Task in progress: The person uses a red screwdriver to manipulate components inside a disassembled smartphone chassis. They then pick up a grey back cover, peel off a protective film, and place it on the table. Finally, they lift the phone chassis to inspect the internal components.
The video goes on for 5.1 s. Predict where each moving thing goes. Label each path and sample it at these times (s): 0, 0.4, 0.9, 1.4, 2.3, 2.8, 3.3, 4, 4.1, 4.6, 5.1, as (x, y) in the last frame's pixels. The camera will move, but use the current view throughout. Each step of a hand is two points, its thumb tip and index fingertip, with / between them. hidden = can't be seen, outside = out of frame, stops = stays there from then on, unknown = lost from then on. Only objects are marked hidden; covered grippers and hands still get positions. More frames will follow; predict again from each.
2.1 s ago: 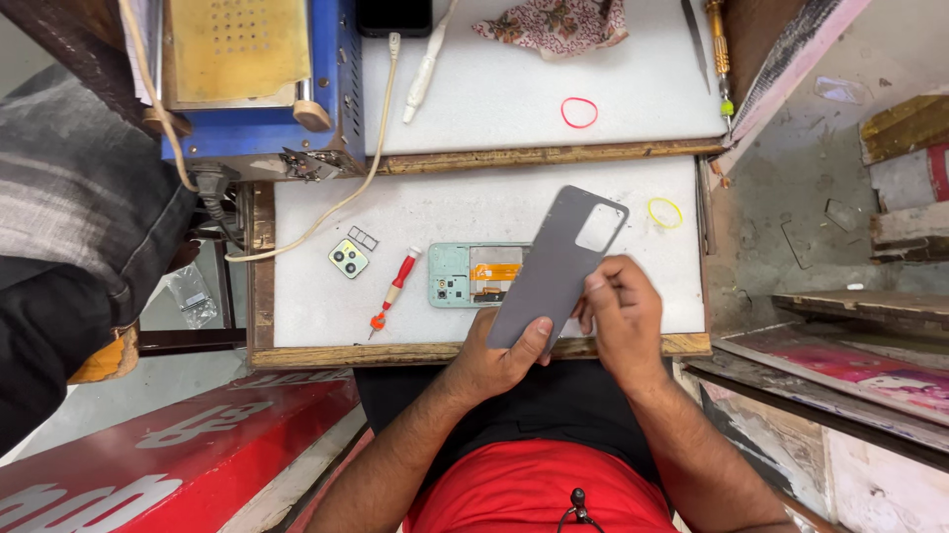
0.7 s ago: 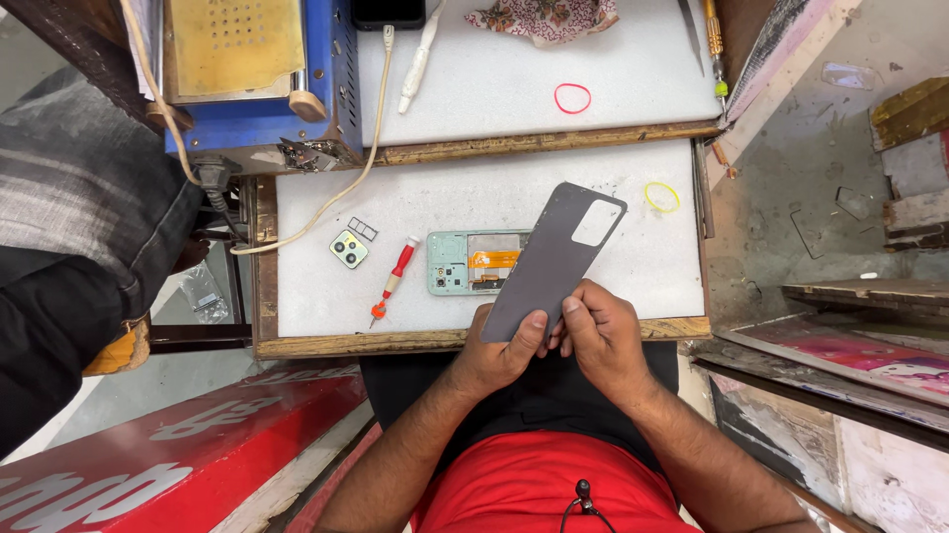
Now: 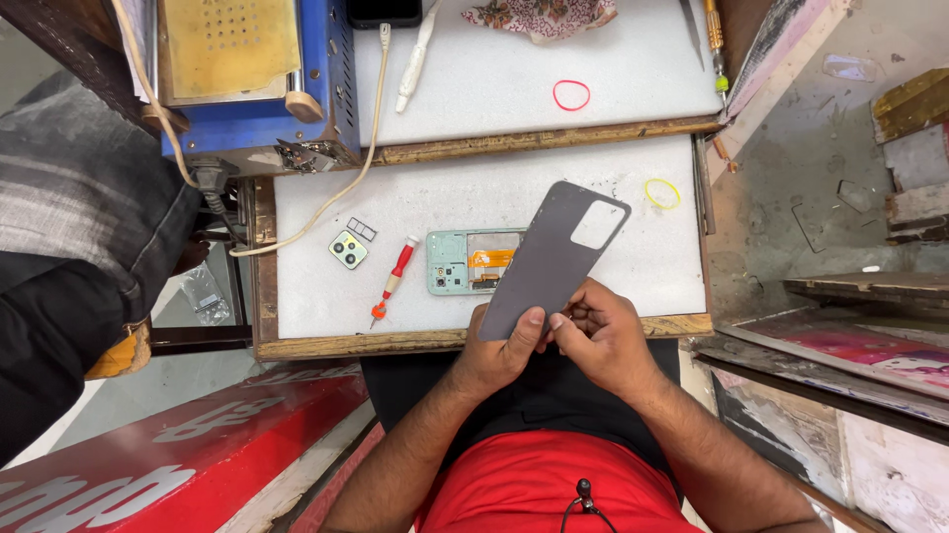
grey phone back cover: (553, 266) (563, 283) (515, 268) (527, 271) (581, 290) (586, 306) (598, 335) (581, 337) (577, 337) (586, 341) (566, 358)
left hand: (541, 313)/(548, 324) (548, 327)/(551, 329) (515, 315)/(526, 330) (523, 321)/(533, 331) (526, 324)/(522, 315) (543, 308)/(535, 310) (575, 324)/(548, 335) (548, 315)/(530, 331) (551, 312)/(529, 330) (545, 394)/(539, 329) (531, 338)/(521, 346)
right hand: (560, 319)/(557, 313) (569, 321)/(561, 323) (529, 323)/(531, 322) (546, 324)/(542, 335) (565, 308)/(567, 291) (563, 315)/(567, 311) (575, 343)/(580, 321) (558, 350)/(565, 344) (556, 355)/(563, 343) (569, 350)/(568, 333) (549, 370)/(560, 364)

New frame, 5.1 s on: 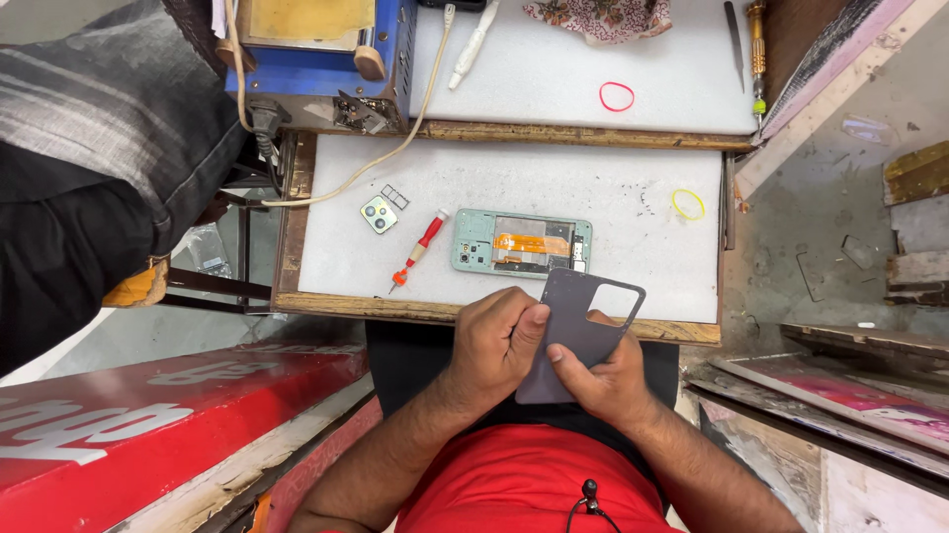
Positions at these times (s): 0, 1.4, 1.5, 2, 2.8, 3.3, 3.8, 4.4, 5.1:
grey phone back cover: (575, 336) (563, 332) (561, 333) (568, 328) (555, 342) (562, 344) (561, 342) (543, 347) (550, 351)
left hand: (548, 306)/(536, 315) (544, 292)/(535, 298) (545, 282)/(530, 297) (542, 289)/(544, 288) (557, 280)/(536, 295) (548, 296)/(551, 290) (554, 278)/(543, 292) (555, 274)/(535, 296) (531, 308)/(529, 295)
right hand: (554, 350)/(565, 346) (561, 310)/(563, 311) (561, 312)/(563, 312) (565, 303)/(567, 309) (556, 323)/(556, 320) (564, 313)/(561, 310) (559, 316)/(561, 318) (548, 327)/(550, 318) (555, 326)/(552, 327)

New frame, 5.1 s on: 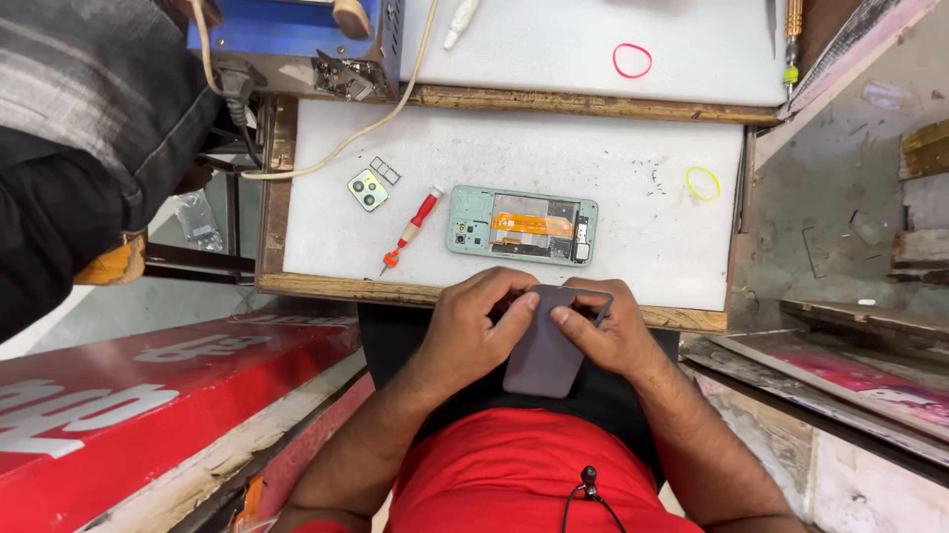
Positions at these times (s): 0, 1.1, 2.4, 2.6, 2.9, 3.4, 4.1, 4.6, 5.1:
left hand: (533, 297)/(531, 283) (558, 262)/(540, 276) (541, 294)/(539, 274) stops
right hand: (557, 313)/(553, 314) (559, 298)/(564, 292) (563, 297)/(566, 285) (555, 299)/(556, 284) stops

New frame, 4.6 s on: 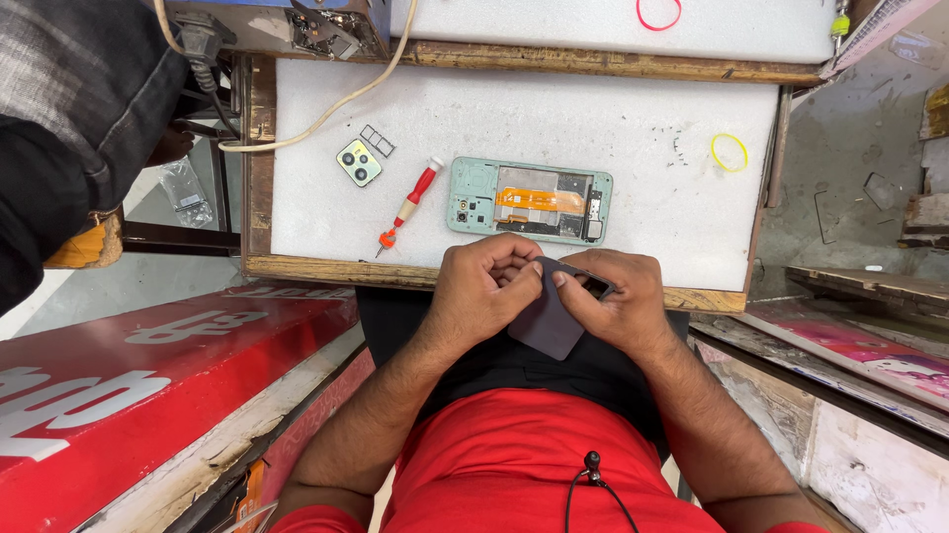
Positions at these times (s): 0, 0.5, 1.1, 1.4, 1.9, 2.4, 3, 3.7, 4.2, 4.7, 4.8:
grey phone back cover: (556, 309) (556, 312) (560, 327) (567, 330) (576, 327) (507, 257) (529, 268) (676, 298) (663, 304) (661, 308) (669, 303)
left hand: (539, 269)/(542, 263) (538, 273)/(542, 265) (547, 259)/(540, 268) (550, 272)/(548, 273) (544, 265)/(536, 260) (468, 242)/(456, 221) (479, 242)/(473, 198) (554, 290)/(549, 285) (562, 245)/(555, 272) (566, 235)/(562, 267) (567, 243)/(559, 269)
right hand: (557, 277)/(559, 263) (559, 277)/(558, 264) (562, 286)/(562, 275) (571, 287)/(569, 279) (580, 282)/(579, 283) (601, 308)/(568, 276) (534, 326)/(534, 278) (599, 280)/(579, 290) (584, 268)/(566, 292) stops

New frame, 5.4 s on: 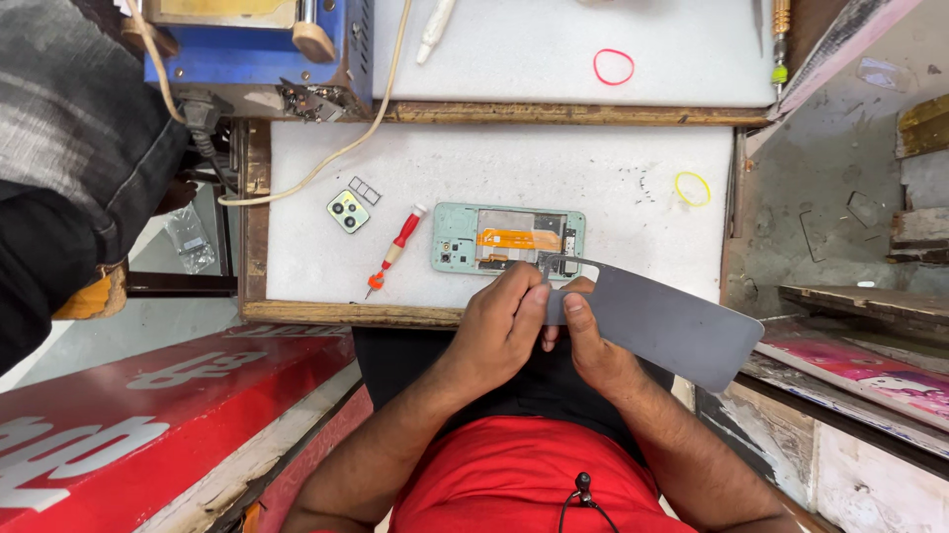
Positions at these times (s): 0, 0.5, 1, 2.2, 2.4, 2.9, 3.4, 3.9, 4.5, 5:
left hand: (545, 289)/(541, 307) (551, 317)/(547, 299) (555, 300)/(550, 297) (541, 273)/(538, 293) (537, 274)/(543, 297) (540, 271)/(538, 282) (547, 277)/(542, 292) (547, 288)/(548, 283) (532, 270)/(532, 284) (528, 261)/(529, 289)
right hand: (577, 296)/(552, 315) (599, 306)/(552, 310) (581, 305)/(550, 323) (547, 312)/(544, 321) (554, 310)/(545, 322) (548, 312)/(544, 322) (562, 311)/(552, 323) (563, 309)/(555, 303) (548, 312)/(544, 302) (544, 321)/(542, 314)

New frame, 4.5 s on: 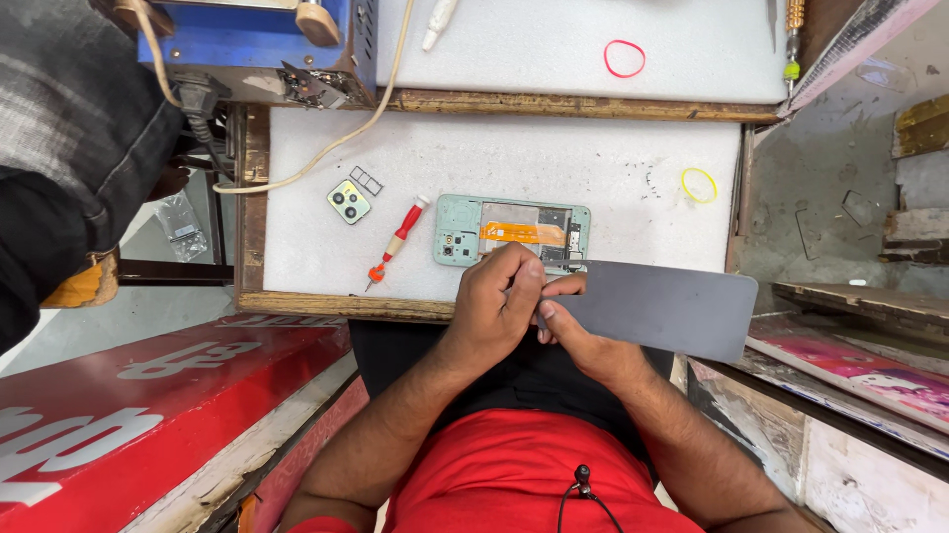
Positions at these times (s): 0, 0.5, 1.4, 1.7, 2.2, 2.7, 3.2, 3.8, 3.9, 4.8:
grey phone back cover: (645, 306) (638, 309) (618, 214) (629, 218) (621, 225) (628, 222) (630, 236) (619, 250) (620, 249) (626, 252)
left hand: (536, 265)/(534, 279) (531, 256)/(531, 284) (540, 282)/(543, 277) (541, 285)/(539, 277) (544, 283)/(534, 285) (542, 280)/(544, 270) (546, 272)/(538, 277) (535, 293)/(548, 281) (536, 296)/(547, 279) (548, 289)/(549, 297)
right hand: (548, 308)/(544, 298) (544, 317)/(543, 310) (580, 286)/(567, 283) (567, 282)/(555, 288) (561, 283)/(550, 289) (564, 283)/(551, 289) (558, 289)/(548, 294) (578, 277)/(559, 281) (580, 277)/(564, 281) (578, 282)/(567, 289)

